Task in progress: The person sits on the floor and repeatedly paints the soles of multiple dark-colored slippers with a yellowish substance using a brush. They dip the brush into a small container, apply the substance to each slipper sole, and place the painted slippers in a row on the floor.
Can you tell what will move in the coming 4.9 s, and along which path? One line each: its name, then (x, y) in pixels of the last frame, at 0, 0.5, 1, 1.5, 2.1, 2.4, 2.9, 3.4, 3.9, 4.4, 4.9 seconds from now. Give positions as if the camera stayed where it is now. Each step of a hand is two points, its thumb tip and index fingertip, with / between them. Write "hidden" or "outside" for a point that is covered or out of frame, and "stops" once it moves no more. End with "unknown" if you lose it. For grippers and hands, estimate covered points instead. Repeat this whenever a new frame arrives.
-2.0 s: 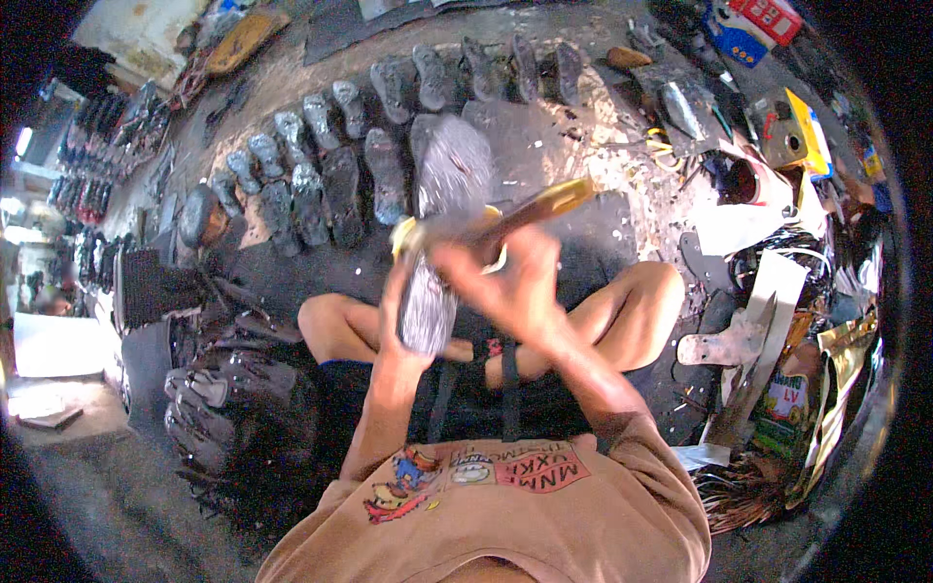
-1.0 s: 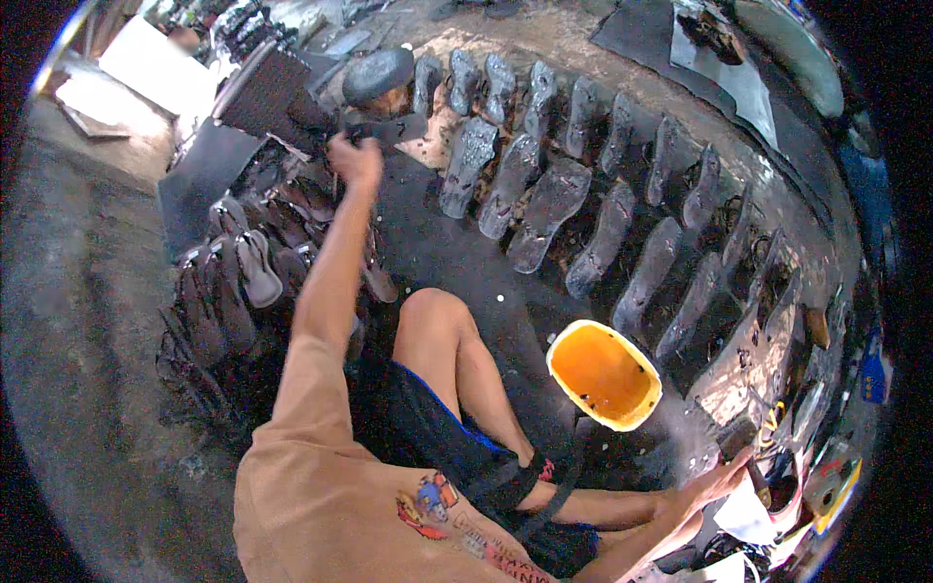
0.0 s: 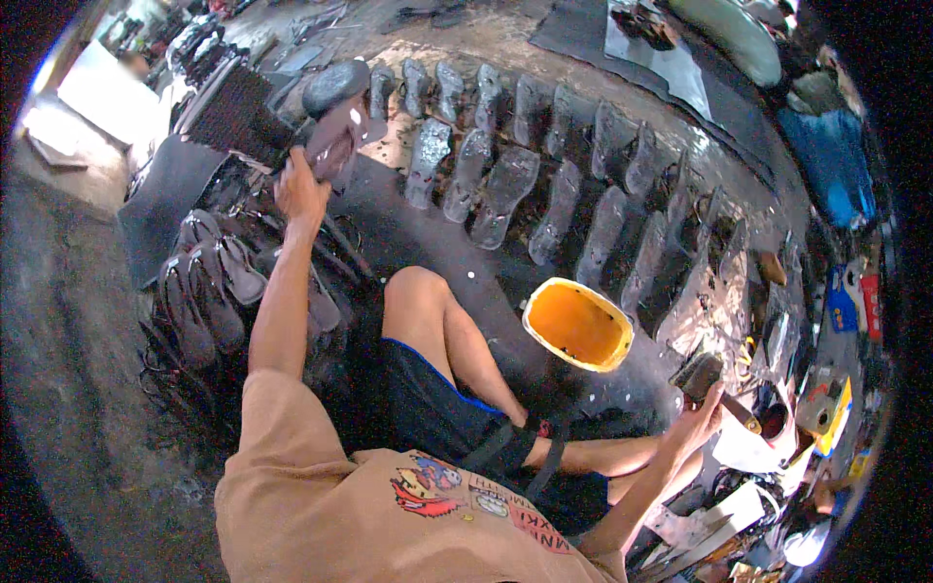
wooden-handled paintbrush: (714, 391) (695, 380) (626, 331) (651, 363) (663, 303) (723, 333) (546, 443) (578, 424) (506, 440) (748, 433) (738, 409)
dark slipper: (334, 141) (381, 250) (435, 328) (442, 324) (545, 365) (553, 363) (596, 316) (598, 309) (606, 312) (732, 298) (717, 325)
left hand: (320, 185)/(293, 157) (372, 308)/(327, 255) (407, 367)/(383, 319) (412, 360)/(422, 336) (483, 345)/(522, 359) (478, 371)/(514, 392) (536, 326)/(554, 300) (541, 306)/(566, 293) (534, 303)/(570, 309) (699, 288)/(704, 274) (651, 286)/(658, 270)
right hand: (720, 382)/(709, 378) (695, 372)/(686, 365) (622, 338)/(630, 333) (650, 360)/(654, 360) (598, 328)/(620, 321) (668, 324)/(683, 316) (547, 430)/(562, 412) (577, 399)/(592, 387) (543, 420)/(562, 402) (755, 403)/(753, 404) (743, 421)/(737, 418)

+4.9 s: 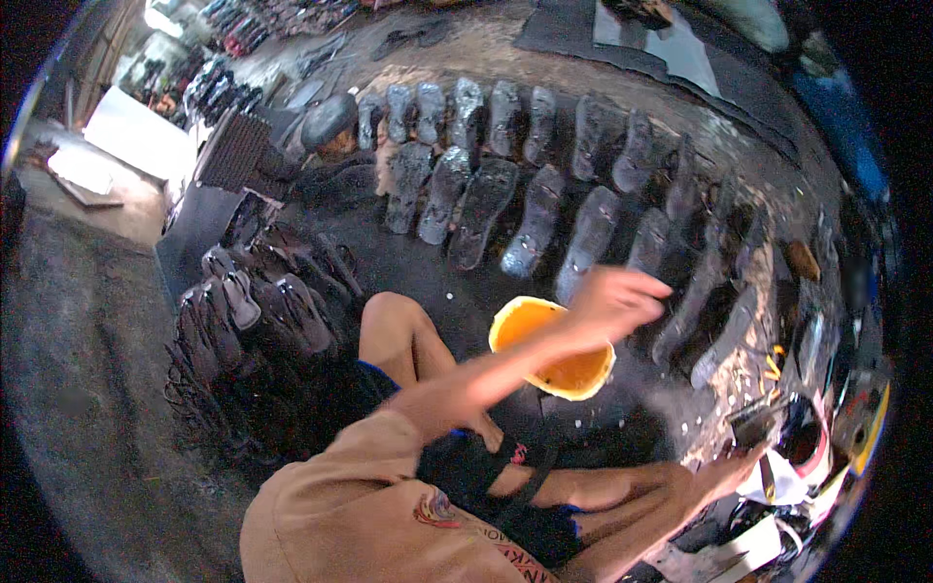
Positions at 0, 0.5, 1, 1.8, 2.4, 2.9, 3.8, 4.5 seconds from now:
wooden-handled paintbrush: (761, 423) (644, 376) (654, 374) (479, 453) (459, 480) (479, 488) (722, 372) hidden
dark slipper: hidden (314, 201) (378, 361) (455, 362) (500, 354) (498, 334) (536, 85) (598, 139)
left hand: (633, 294)/(641, 274) (294, 238)/(286, 226) (364, 402)/(365, 378) (390, 382)/(441, 386) (437, 382)/(478, 361) (445, 369)/(489, 355) (500, 107)/(520, 104) (371, 154)/(366, 147)
right hand: (765, 438)/(762, 432) (639, 375)/(658, 367) (648, 374)/(656, 371) (467, 423)/(489, 415) (446, 477)/(466, 455) (476, 457)/(498, 454) (694, 351)/(703, 352) (746, 387)/(747, 386)

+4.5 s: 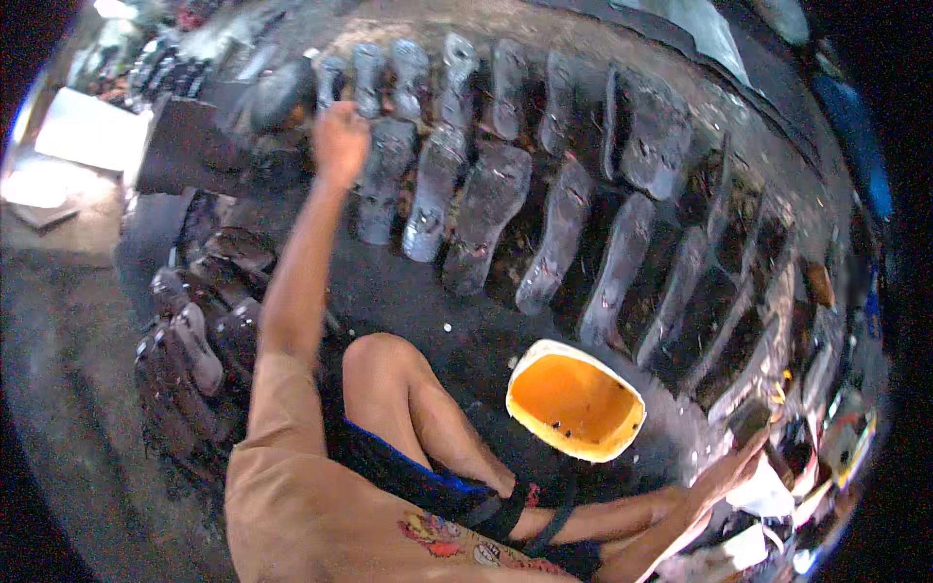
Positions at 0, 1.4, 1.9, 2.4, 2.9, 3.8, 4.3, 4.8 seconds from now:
wooden-handled paintbrush: hidden (621, 458) (695, 429) (594, 509) (781, 467) (640, 513) outside (737, 406)
dark slipper: hidden (387, 415) (436, 513) (521, 495) (527, 515) (589, 504) (574, 470) (605, 26)
left hand: (357, 122)/(350, 113) (389, 447)/(385, 429) (405, 487)/(438, 447) (437, 478)/(486, 431) (442, 481)/(493, 463) (466, 441)/(520, 429) (484, 409)/(528, 391) (475, 49)/(493, 38)
right hand: (758, 429)/(756, 421) (648, 450)/(648, 439) (711, 436)/(706, 420) (561, 506)/(597, 513) (701, 488)/(731, 468) (546, 534)/(583, 520) (487, 582)/(513, 573) (717, 388)/(720, 388)

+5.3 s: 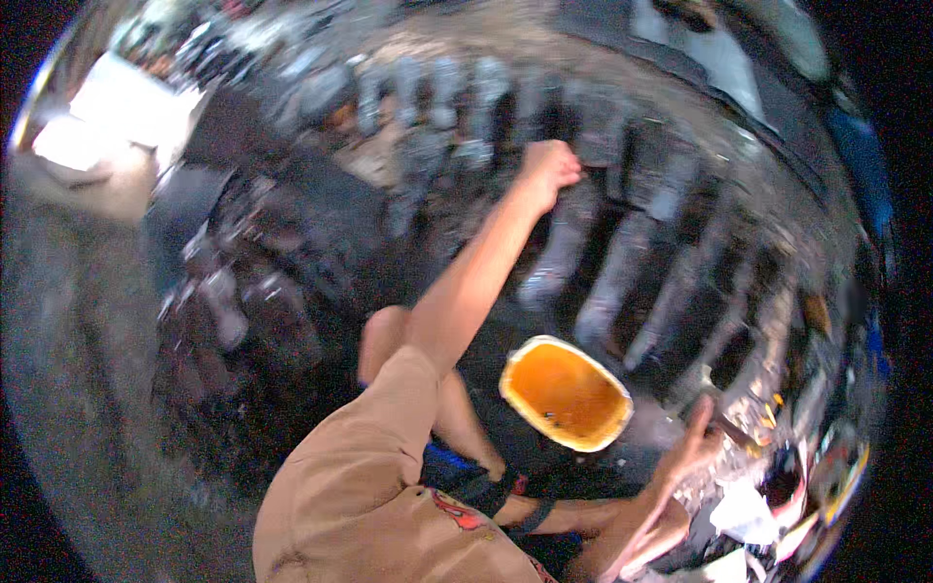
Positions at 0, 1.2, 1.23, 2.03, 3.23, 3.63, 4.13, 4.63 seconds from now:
wooden-handled paintbrush: (726, 424) (725, 411) (711, 418) (616, 439) (722, 440) (631, 483) (599, 503) (673, 499)
dark slipper: hidden hidden hidden (400, 379) (484, 412) (509, 360) (526, 339) (314, 125)
left hand: (550, 144)/(556, 143) (217, 250)/(210, 246) (215, 255)/(206, 251) (377, 440)/(387, 416) (408, 452)/(455, 464) (437, 393)/(485, 395) (475, 406)/(515, 389) (302, 155)/(311, 139)
right hand: (706, 399)/(704, 404) (723, 429)/(730, 422) (703, 425)/(714, 416) (635, 437)/(640, 429) (649, 448)/(673, 433) (499, 507)/(525, 492) (562, 490)/(573, 479) (642, 485)/(658, 476)

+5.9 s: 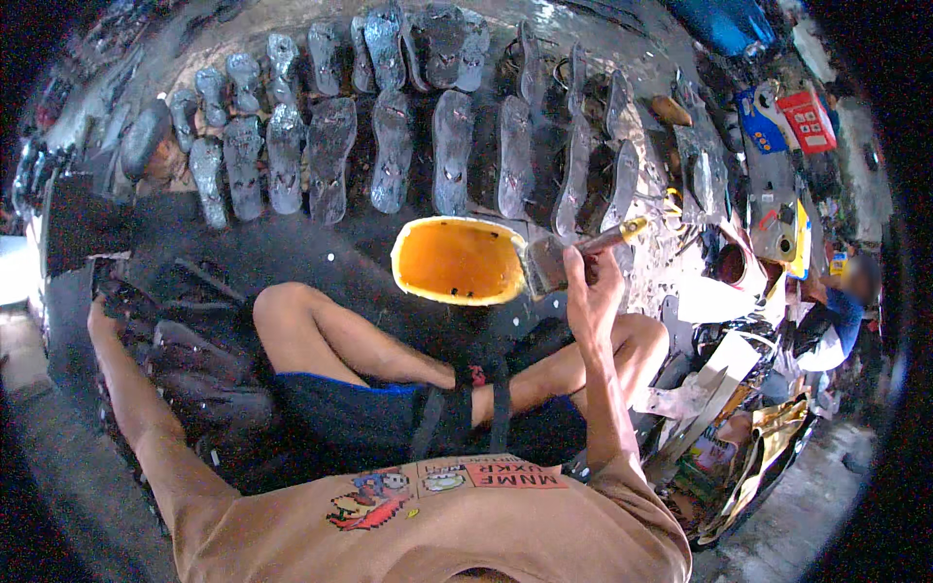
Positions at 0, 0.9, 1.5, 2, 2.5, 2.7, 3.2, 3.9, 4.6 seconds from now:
wooden-handled paintbrush: (580, 252) (476, 276) (570, 272) (518, 362) (524, 362) (512, 383) (622, 302) (517, 236) (524, 305)
dark slipper: (117, 284) (370, 306) (389, 325) (404, 273) (406, 245) (419, 235) (124, 162) (168, 199) (168, 199)
left hand: (124, 304)/(113, 304) (323, 358)/(375, 333) (337, 390)/(401, 364) (355, 335)/(396, 306) (356, 292)/(397, 266) (355, 301)/(403, 271) (108, 192)/(110, 175) (165, 267)/(140, 272) (229, 340)/(213, 308)
right hand: (576, 252)/(578, 249) (457, 315)/(470, 292) (513, 302)/(536, 275) (444, 392)/(457, 365) (468, 371)/(485, 348) (477, 379)/(490, 362) (570, 303)/(582, 295) (501, 247)/(518, 230) (544, 287)/(537, 281)

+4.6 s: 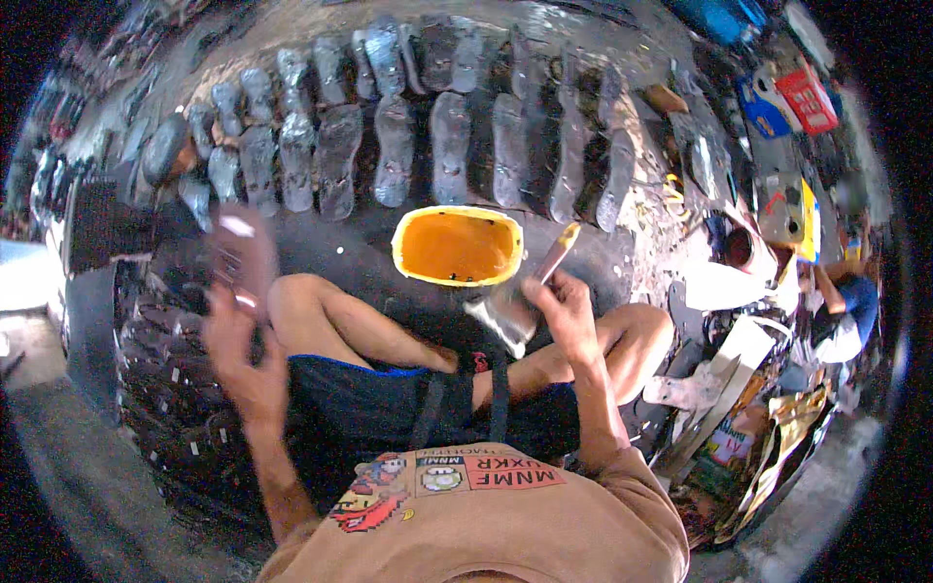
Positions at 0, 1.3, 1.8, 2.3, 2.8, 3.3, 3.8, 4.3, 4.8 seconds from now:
wooden-handled paintbrush: (528, 291) (629, 176) (415, 408) (506, 340) (472, 312) (581, 258) (540, 220) (575, 232) (606, 226)
dark slipper: (242, 274) (435, 343) (461, 267) (449, 242) (391, 232) (171, 236) (164, 232) stops
dark slipper: hidden hidden hidden hidden hidden hidden (224, 285) (317, 330) (335, 308)
left hand: (253, 329)/(238, 298) (356, 346)/(408, 336) (395, 272)/(412, 247) (360, 255)/(408, 240) (331, 242)/(358, 206) (182, 260)/(178, 249) (245, 277)/(207, 285) (302, 366)/(286, 339) (325, 347)/(342, 318)
right hand: (545, 273)/(540, 269) (551, 190)/(577, 175) (412, 392)/(421, 360) (454, 348)/(473, 329) (403, 337)/(421, 318) (542, 258)/(566, 256) (531, 220)/(544, 212) (574, 228)/(579, 222) (600, 226)/(596, 217)

